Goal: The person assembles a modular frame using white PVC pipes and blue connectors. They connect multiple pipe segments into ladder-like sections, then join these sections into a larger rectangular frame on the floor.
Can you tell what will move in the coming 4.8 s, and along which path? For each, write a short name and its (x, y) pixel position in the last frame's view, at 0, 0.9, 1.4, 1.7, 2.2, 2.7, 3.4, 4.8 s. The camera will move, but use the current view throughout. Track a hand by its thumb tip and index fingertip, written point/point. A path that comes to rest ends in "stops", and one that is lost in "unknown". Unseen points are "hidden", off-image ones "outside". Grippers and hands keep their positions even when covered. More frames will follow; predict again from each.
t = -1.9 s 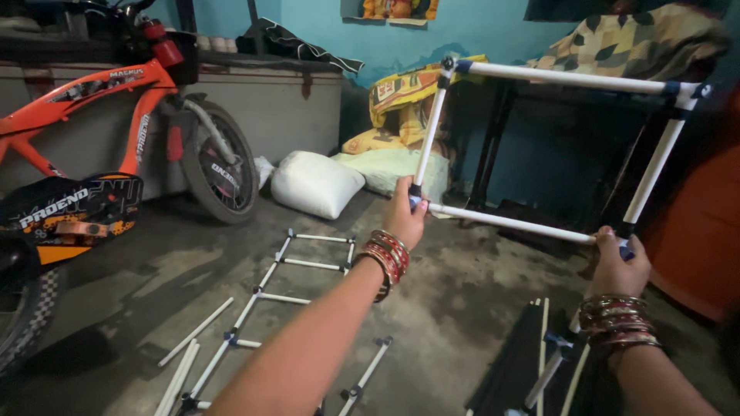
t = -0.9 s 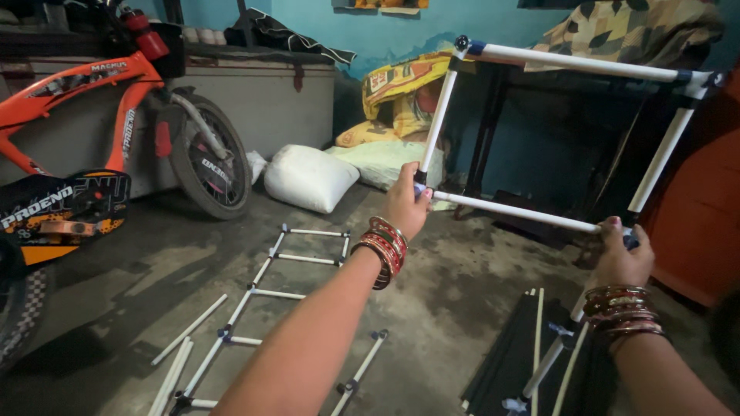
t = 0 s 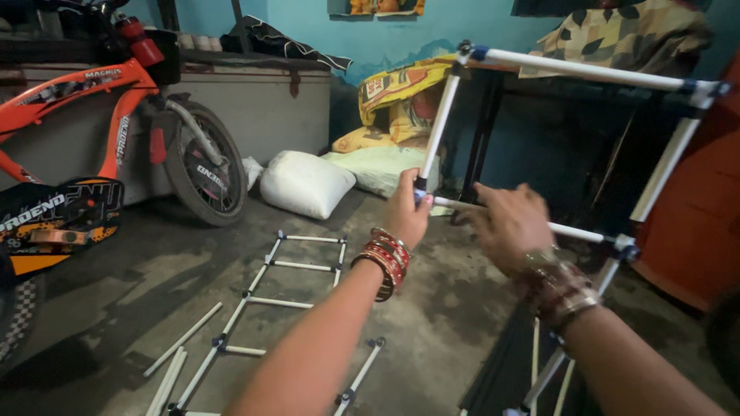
white PVC pipe frame with blue connectors: (553, 228) (559, 228) (566, 230) (567, 229) (517, 216) (620, 241) (606, 244) (595, 230)
white pipe rail with connectors: (348, 396) (348, 396) (348, 396) (348, 396) (348, 396) (348, 396) (348, 396) (370, 371)
left hand: (429, 195)/(420, 171) (450, 196)/(440, 170) (459, 198)/(448, 172) (461, 200)/(449, 168) (469, 202)/(456, 180) (474, 210)/(463, 186) (462, 211)/(449, 185) (365, 379)/(356, 367)
right hand: (471, 214)/(480, 186) (470, 204)/(479, 209) (476, 208)/(485, 210) (474, 209)/(483, 207) (480, 133)/(475, 134) (475, 161)/(480, 157) (490, 205)/(505, 190) (484, 174)/(498, 189)

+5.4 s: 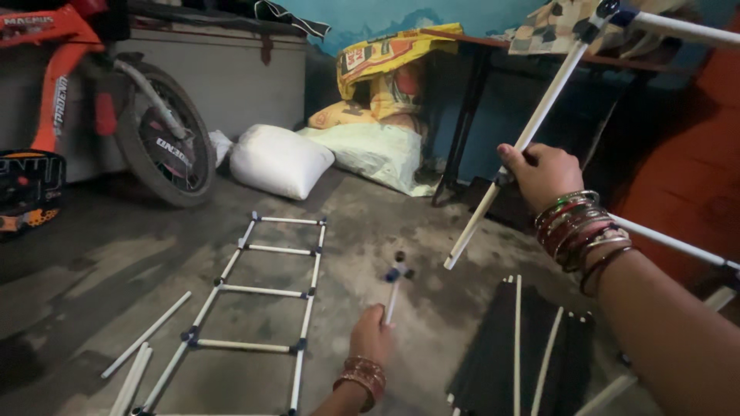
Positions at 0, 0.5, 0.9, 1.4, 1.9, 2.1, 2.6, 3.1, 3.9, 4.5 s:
white PVC pipe frame with blue connectors: (617, 222) (637, 234) (627, 228) (629, 230) (632, 233) stops
white pipe rail with connectors: (386, 324) (410, 347) (416, 347) (415, 347) (414, 346) (415, 347) (416, 344) (442, 303) (446, 290) (448, 287)
left hand: (388, 322)/(383, 315) (412, 349)/(408, 342) (418, 347)/(415, 342) (420, 349)/(413, 342) (420, 349)/(413, 341) (420, 349)/(412, 341) (420, 346)/(414, 340) (462, 291)/(449, 271) (452, 284)/(451, 281) (453, 283)/(451, 280)

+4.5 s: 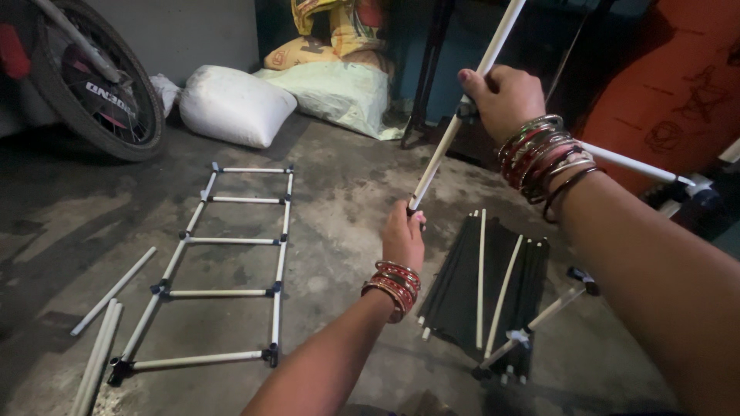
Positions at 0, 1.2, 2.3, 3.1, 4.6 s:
white PVC pipe frame with blue connectors: (587, 148) (541, 149) (559, 144) (556, 141) (500, 131)
white pipe rail with connectors: (412, 216) (370, 318) (410, 215) (405, 209) (362, 289)
left hand: (416, 213)/(415, 210) (407, 207)/(401, 206) (417, 211)/(413, 211) (411, 205)/(405, 209) (387, 192)/(383, 193)
right hand: (464, 78)/(473, 103) (600, 172)/(656, 147) (591, 151)/(595, 155) (587, 151)/(593, 155) (529, 240)/(536, 240)

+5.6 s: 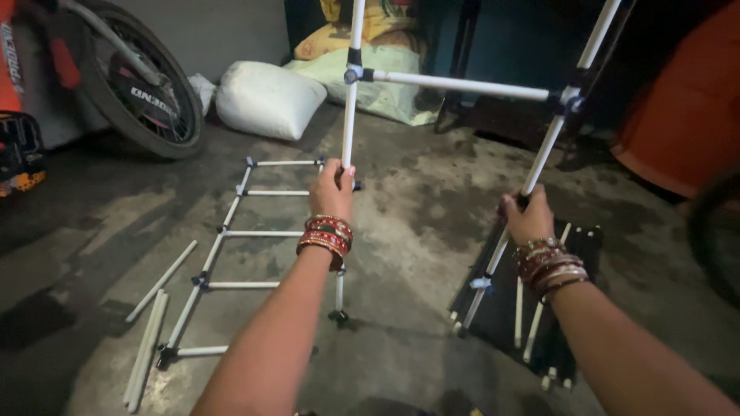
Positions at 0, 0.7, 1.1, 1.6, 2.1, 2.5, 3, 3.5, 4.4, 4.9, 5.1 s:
white PVC pipe frame with blue connectors: (462, 84) (462, 84) (466, 86) (487, 87) (476, 77) (469, 74) (468, 73) (496, 77) (474, 90) (461, 85) (459, 82)
short white PVC pipe: (142, 344) (142, 344) (142, 344) (142, 344) (142, 344) (142, 344) (145, 334) (241, 168) (341, 110) (330, 126) (354, 190)
left hand: (352, 168)/(347, 171) (348, 167)/(347, 167) (350, 168)/(349, 169) (354, 174)/(353, 170) (241, 236)/(237, 230) (162, 363)/(151, 362) (137, 366)/(131, 377) (282, 204)/(274, 206) (354, 166)/(342, 165) (320, 184)/(312, 179) (326, 227)/(318, 208)
right hand: (507, 198)/(519, 198) (502, 193)/(512, 199) (508, 195)/(524, 197) (360, 176)/(374, 156) (346, 177)/(346, 170) (350, 175)/(351, 167) (351, 172)/(352, 165) (350, 173)/(352, 164) (551, 192)/(584, 194) (515, 195)/(511, 193) (513, 195)/(509, 195)

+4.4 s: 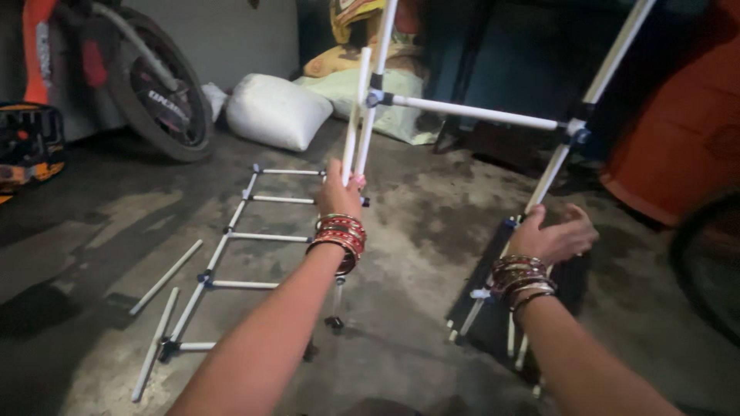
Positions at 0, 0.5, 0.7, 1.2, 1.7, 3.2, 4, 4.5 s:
white PVC pipe frame with blue connectors: (474, 112) (461, 107) (459, 105) (456, 107) (454, 109) (463, 113) (467, 110) (461, 108)
white pipe rail with connectors: (341, 278) (337, 266) (337, 265) (342, 226) (342, 235) (340, 266) (339, 291) (339, 290)
short white PVC pipe: (354, 121) (344, 135) (362, 193) (438, 225) (445, 230) (434, 210) stops
left hand: (360, 175)/(349, 173) (328, 189)/(321, 184) (332, 229)/(325, 211) (402, 239)/(412, 219) (407, 242)/(418, 225) (358, 190)/(356, 192) (364, 189)/(358, 188) (361, 184)/(356, 185)
right hand: (540, 208)/(570, 210) (507, 211)/(504, 209) (505, 211)/(501, 211) (506, 212)/(502, 212) (504, 214)/(500, 214) (503, 216)/(505, 217) (506, 215)/(506, 216) (500, 213)/(498, 215)

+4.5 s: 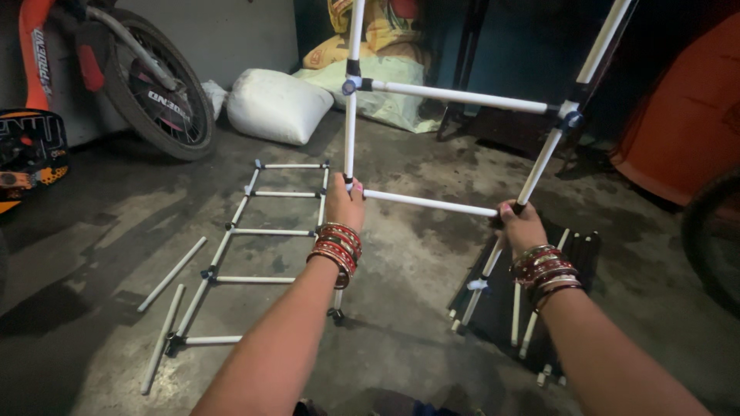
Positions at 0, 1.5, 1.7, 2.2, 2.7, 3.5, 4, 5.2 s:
white pipe rail with connectors: (339, 291) (342, 262) (342, 264) (340, 266) (335, 265) (334, 260) (335, 266) (339, 240)
left hand: (357, 182)/(352, 183) (351, 271)/(339, 251) (350, 272)/(339, 256) (349, 273)/(334, 257) (345, 271)/(332, 257) (342, 267)/(330, 250) (340, 273)/(329, 259) (347, 241)/(328, 208)
right hand: (505, 205)/(502, 208) (482, 289)/(483, 279) (479, 288)/(482, 275) (480, 286)/(482, 278) (478, 284)/(483, 280) (477, 275)/(481, 271) (476, 275)/(489, 267) (417, 206)/(427, 209)

